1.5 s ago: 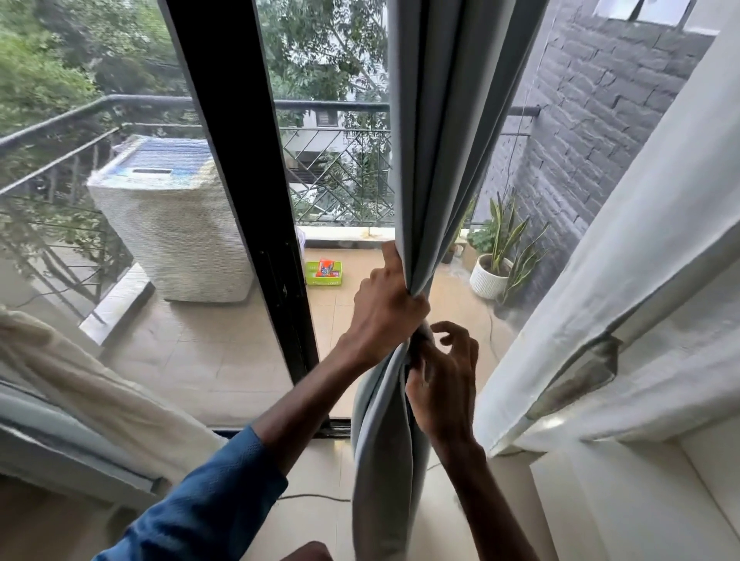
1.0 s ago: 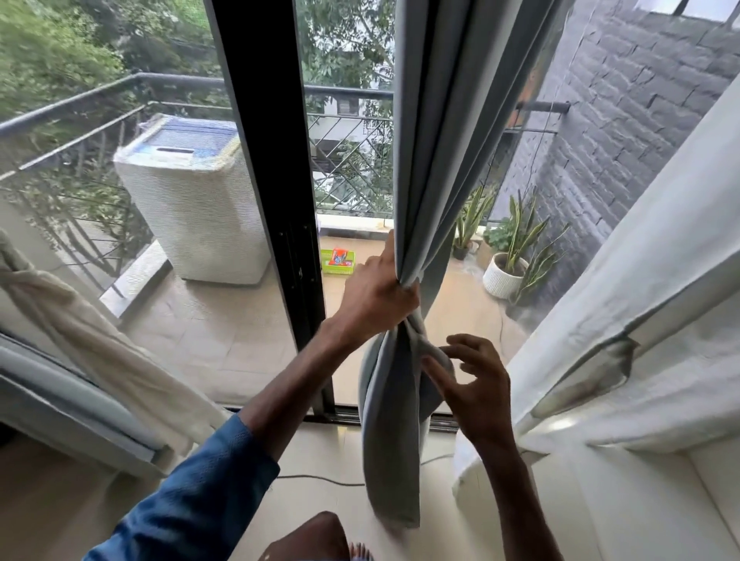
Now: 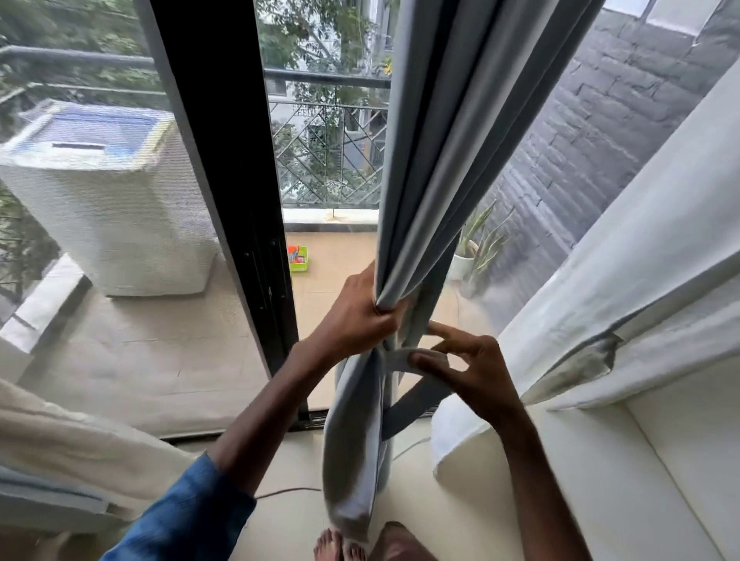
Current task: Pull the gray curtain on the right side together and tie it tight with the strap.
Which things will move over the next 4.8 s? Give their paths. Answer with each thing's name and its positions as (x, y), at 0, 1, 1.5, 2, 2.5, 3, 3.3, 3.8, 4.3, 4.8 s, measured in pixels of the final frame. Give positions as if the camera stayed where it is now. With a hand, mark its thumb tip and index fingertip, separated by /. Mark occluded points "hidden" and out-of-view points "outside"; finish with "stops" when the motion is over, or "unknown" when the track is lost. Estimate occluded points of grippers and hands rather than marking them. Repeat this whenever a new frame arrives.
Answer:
gray curtain: (419, 237) (400, 205) (416, 212) (432, 219) (416, 214) (422, 211) (391, 209) (417, 229) (416, 224) (424, 227)
gray curtain strap: (419, 363) (433, 306) (418, 320) (404, 334) (338, 357) (390, 339) (390, 326) (398, 338) (389, 347) (383, 351)
left hand: (397, 299)/(390, 302) (406, 249)/(397, 237) unknown
right hand: (417, 360)/(421, 360) (475, 313)/(470, 312) unknown

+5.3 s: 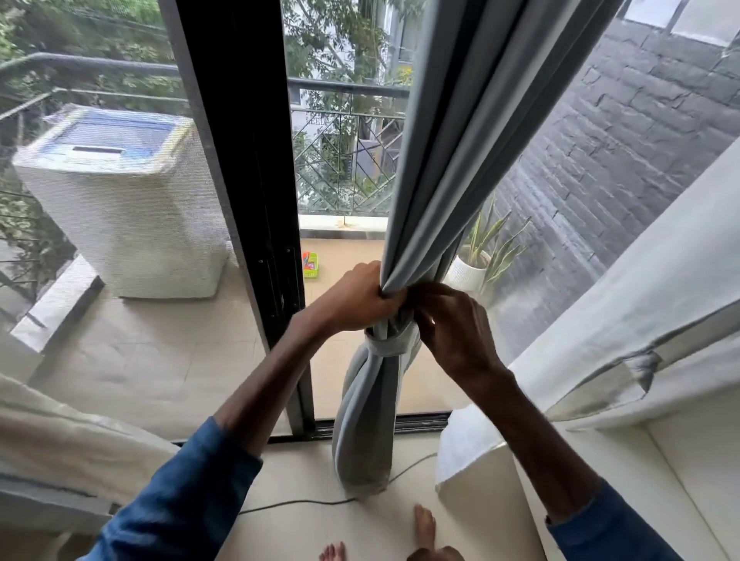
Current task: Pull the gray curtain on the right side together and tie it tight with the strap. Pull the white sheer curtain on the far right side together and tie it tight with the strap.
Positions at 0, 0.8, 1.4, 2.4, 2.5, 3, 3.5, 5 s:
gray curtain: (425, 231) (411, 231) (421, 239) (429, 243) (430, 243) (447, 234) (439, 233) hidden
gray curtain strap: (391, 345) (384, 329) (395, 335) (400, 335) (400, 333) (419, 325) (427, 320) hidden
left hand: (402, 293)/(393, 294) (386, 286)/(376, 288) (397, 288)/(383, 293) (403, 292)/(391, 299) (406, 291)/(394, 298) (419, 292)/(401, 291) (442, 282)/(415, 342) unknown
right hand: (414, 313)/(403, 308) (423, 299)/(424, 297) (412, 342)/(408, 337) (414, 339)/(404, 336) (411, 338)/(403, 335) (412, 361)/(410, 360) (465, 354)/(460, 338) unknown

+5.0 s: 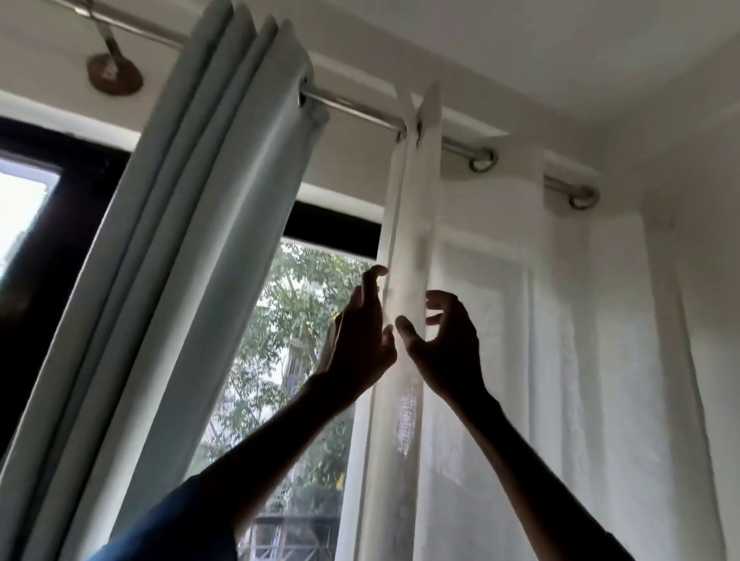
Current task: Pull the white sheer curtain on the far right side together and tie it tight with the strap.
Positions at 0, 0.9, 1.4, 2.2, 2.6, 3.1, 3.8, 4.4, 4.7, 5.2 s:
white sheer curtain: (520, 347) (422, 324) (444, 315) (472, 335) (479, 338) (467, 333) (473, 334) (491, 350) (506, 349) (506, 355)
left hand: (389, 325)/(385, 272) (255, 234)/(259, 210) (297, 233)/(326, 212) (359, 270)/(386, 254) (384, 260)/(365, 269) (364, 269)/(373, 255) (343, 263)/(351, 241) (376, 280)/(417, 240) (386, 282)/(397, 273) (409, 278)/(392, 289)
right hand: (398, 320)/(426, 293) (411, 237)/(431, 230) (354, 201)/(353, 191) (382, 281)/(374, 265) (459, 274)/(456, 275) (469, 296)/(492, 304) (381, 246)/(386, 262) (389, 265)/(389, 263) (398, 273)/(392, 261) (409, 293)/(402, 282)

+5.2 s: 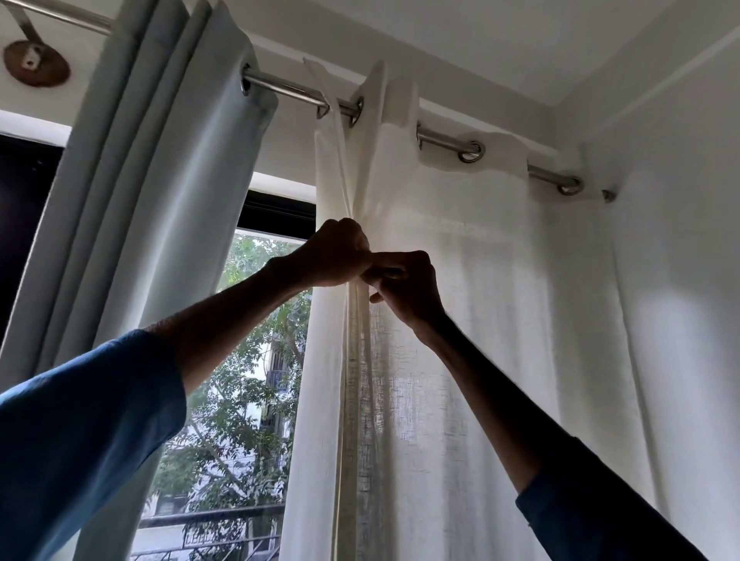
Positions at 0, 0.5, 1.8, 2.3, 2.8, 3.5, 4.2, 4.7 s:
white sheer curtain: (457, 324) (454, 325) (450, 326) (431, 326) (409, 326) (418, 320) (421, 323) (414, 330)
left hand: (365, 258)/(350, 270) (354, 264)/(366, 257) (363, 269)/(366, 259) unknown
right hand: (368, 272)/(359, 263) (457, 267)/(492, 261) (475, 284)/(515, 286) unknown

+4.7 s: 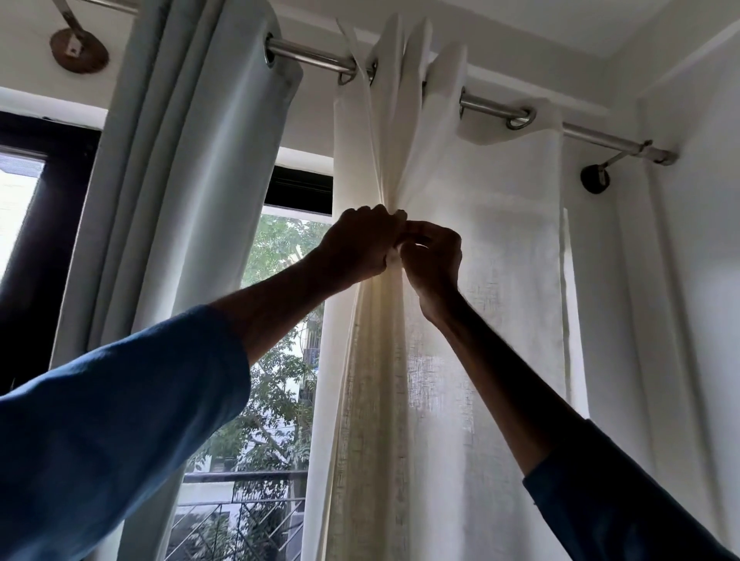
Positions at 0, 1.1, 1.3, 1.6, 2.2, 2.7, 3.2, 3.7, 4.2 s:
white sheer curtain: (439, 301) (441, 299) (442, 301) (435, 307) (393, 309) (358, 305) (367, 309) (357, 311) (387, 307)
left hand: (390, 239)/(395, 221) (395, 212)/(383, 231) (386, 232)/(387, 236) (379, 238)/(386, 229) (366, 240)/(382, 229) (343, 226)/(364, 204) (378, 240)/(396, 226) (385, 237)/(378, 241) (385, 220)/(394, 196)
right hand: (405, 251)/(388, 233) (395, 265)/(378, 245) (389, 264)/(391, 252) (435, 261)/(451, 242) (439, 248)/(437, 251) (395, 267)/(390, 259) (393, 244)/(386, 248) (369, 272)/(354, 254) (398, 231)/(380, 238)

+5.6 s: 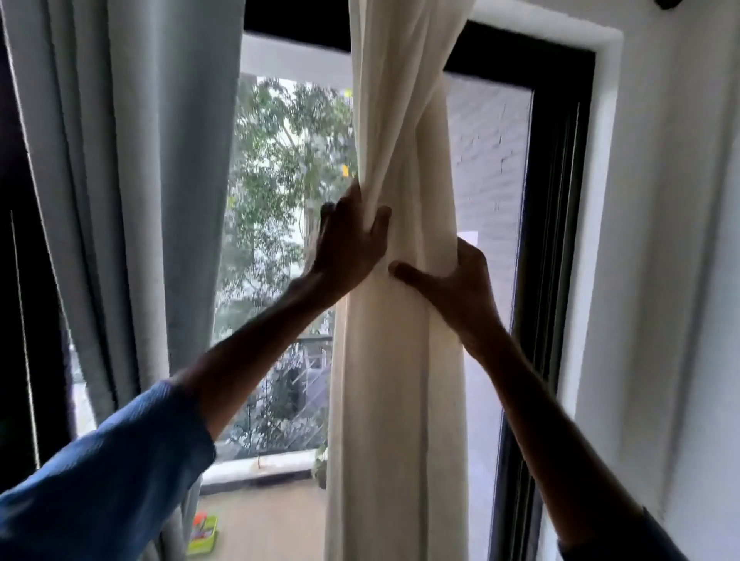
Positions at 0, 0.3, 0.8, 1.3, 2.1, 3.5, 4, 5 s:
white sheer curtain: (402, 278) (390, 425) (388, 459) (392, 486) (366, 485) (377, 482) stops
left hand: (385, 206)/(361, 190) (383, 385)/(371, 379) (388, 451)/(363, 449) (402, 459)/(363, 498) (322, 520)/(331, 521) (381, 530)/(366, 550) (378, 533)/(375, 546) (388, 549)/(385, 548)
right hand: (394, 266)/(418, 242) (384, 425)/(396, 411) (387, 509)/(385, 508) (390, 504)/(393, 519) (386, 520)/(383, 526) outside outside outside

